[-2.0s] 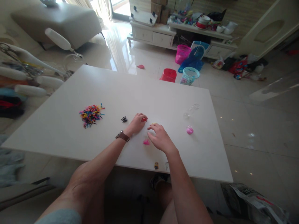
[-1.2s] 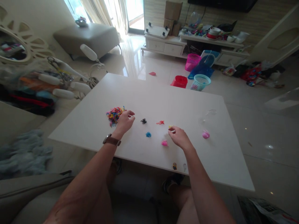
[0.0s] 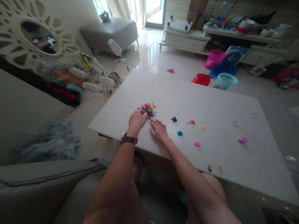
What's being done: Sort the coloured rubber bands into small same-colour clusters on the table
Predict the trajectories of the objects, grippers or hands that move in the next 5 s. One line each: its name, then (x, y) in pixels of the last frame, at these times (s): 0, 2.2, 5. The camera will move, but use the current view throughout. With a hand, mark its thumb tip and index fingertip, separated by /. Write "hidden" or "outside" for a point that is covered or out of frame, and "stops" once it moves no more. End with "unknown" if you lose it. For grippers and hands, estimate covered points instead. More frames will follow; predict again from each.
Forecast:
left hand: (146, 114)/(147, 116) (162, 124)/(162, 124) (163, 116)/(165, 113)
right hand: (151, 129)/(149, 121) (183, 130)/(180, 127) (159, 133)/(155, 125)

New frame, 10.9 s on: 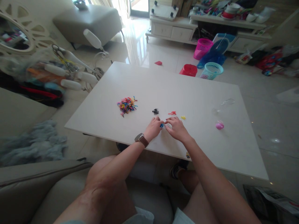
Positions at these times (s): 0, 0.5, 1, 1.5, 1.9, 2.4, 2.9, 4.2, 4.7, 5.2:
left hand: (162, 128)/(164, 125) (162, 126)/(165, 127) (162, 132)/(165, 132) (160, 132)/(165, 130) (158, 131)/(164, 130) (152, 119)/(159, 117) (155, 120)/(161, 117) (128, 104)/(130, 104) (118, 112)/(120, 113) unknown
right hand: (165, 125)/(164, 125) (168, 125)/(166, 124) (168, 125)/(166, 124) (167, 125)/(165, 125) (167, 125)/(165, 125) (157, 127)/(155, 124) (127, 129)/(124, 122) (156, 120)/(155, 112) (156, 119)/(154, 115) (165, 115)/(164, 113)

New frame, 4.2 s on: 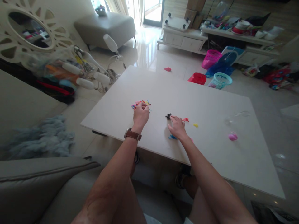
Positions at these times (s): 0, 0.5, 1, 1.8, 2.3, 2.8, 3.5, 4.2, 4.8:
left hand: (146, 107)/(147, 107) (134, 114)/(135, 115) unknown
right hand: (169, 125)/(168, 117) (170, 124)/(168, 120) (180, 121)/(178, 119) (196, 120)/(194, 118) (194, 127)/(192, 123) (200, 127)/(198, 124) (199, 127)/(196, 124) (193, 128)/(190, 125) (187, 126)/(184, 124)

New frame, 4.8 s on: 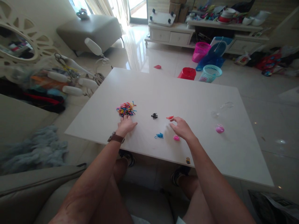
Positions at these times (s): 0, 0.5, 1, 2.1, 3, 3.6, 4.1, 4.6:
black rubber band: hidden hidden hidden hidden (146, 119) (154, 121) (155, 116) (154, 115)
left hand: (136, 122)/(131, 118) (137, 123)/(133, 117) (137, 123)/(132, 118) (136, 120)/(134, 117) (148, 120)/(146, 119) (154, 123)/(153, 119) (135, 119)/(135, 117) (135, 127)/(134, 124)
right hand: (172, 124)/(170, 122) (172, 125)/(169, 123) (172, 126)/(170, 124) (171, 126)/(169, 125) (166, 126)/(164, 124) (155, 122)/(154, 123) (155, 116)/(155, 117) (155, 116)/(155, 115)

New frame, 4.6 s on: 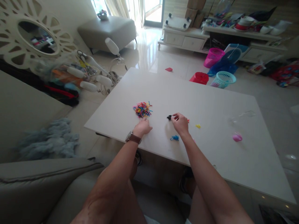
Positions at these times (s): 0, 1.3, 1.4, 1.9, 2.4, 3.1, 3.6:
left hand: (151, 127)/(148, 123) (151, 125)/(148, 121) (151, 125)/(147, 121) (151, 125)/(147, 120) (151, 124)/(147, 122) (154, 123)/(149, 121) (186, 131)/(183, 127)
right hand: (172, 117)/(172, 117) (181, 121)/(179, 123) (180, 121)/(179, 124) (180, 122)/(178, 124) (180, 122)/(178, 124) (190, 119)/(188, 122) (210, 119)/(207, 122)

